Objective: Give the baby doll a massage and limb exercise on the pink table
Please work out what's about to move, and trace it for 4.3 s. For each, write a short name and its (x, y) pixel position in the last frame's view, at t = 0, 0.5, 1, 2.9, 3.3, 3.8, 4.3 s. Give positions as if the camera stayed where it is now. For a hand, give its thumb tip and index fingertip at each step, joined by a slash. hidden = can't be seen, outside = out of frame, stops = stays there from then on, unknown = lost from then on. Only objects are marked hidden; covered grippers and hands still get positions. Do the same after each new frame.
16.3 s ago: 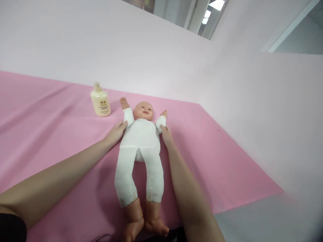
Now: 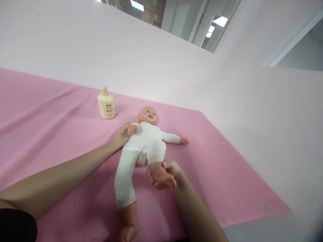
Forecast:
left hand: (137, 129)/(136, 122) (136, 127)/(134, 125) (135, 127)/(134, 124) (132, 125)/(131, 122) (127, 122)/(127, 118) (137, 131)/(135, 127) (134, 126)/(133, 124)

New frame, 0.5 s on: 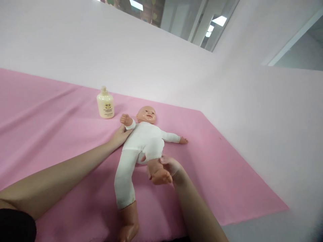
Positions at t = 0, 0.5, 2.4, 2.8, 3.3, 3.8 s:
left hand: (136, 127)/(134, 125) (135, 126)/(134, 124) (131, 124)/(130, 121) (126, 121)/(126, 118) (137, 131)/(134, 126) (134, 126)/(133, 124)
right hand: (158, 158)/(142, 163) (151, 187)/(141, 180) (159, 155)/(146, 156) (157, 189)/(136, 174) (157, 147)/(148, 152) (159, 170)/(143, 170)

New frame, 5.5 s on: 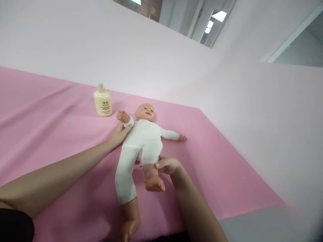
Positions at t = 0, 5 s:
left hand: (132, 124)/(130, 122) (135, 132)/(136, 124)
right hand: (151, 165)/(144, 165) (153, 144)/(149, 151)

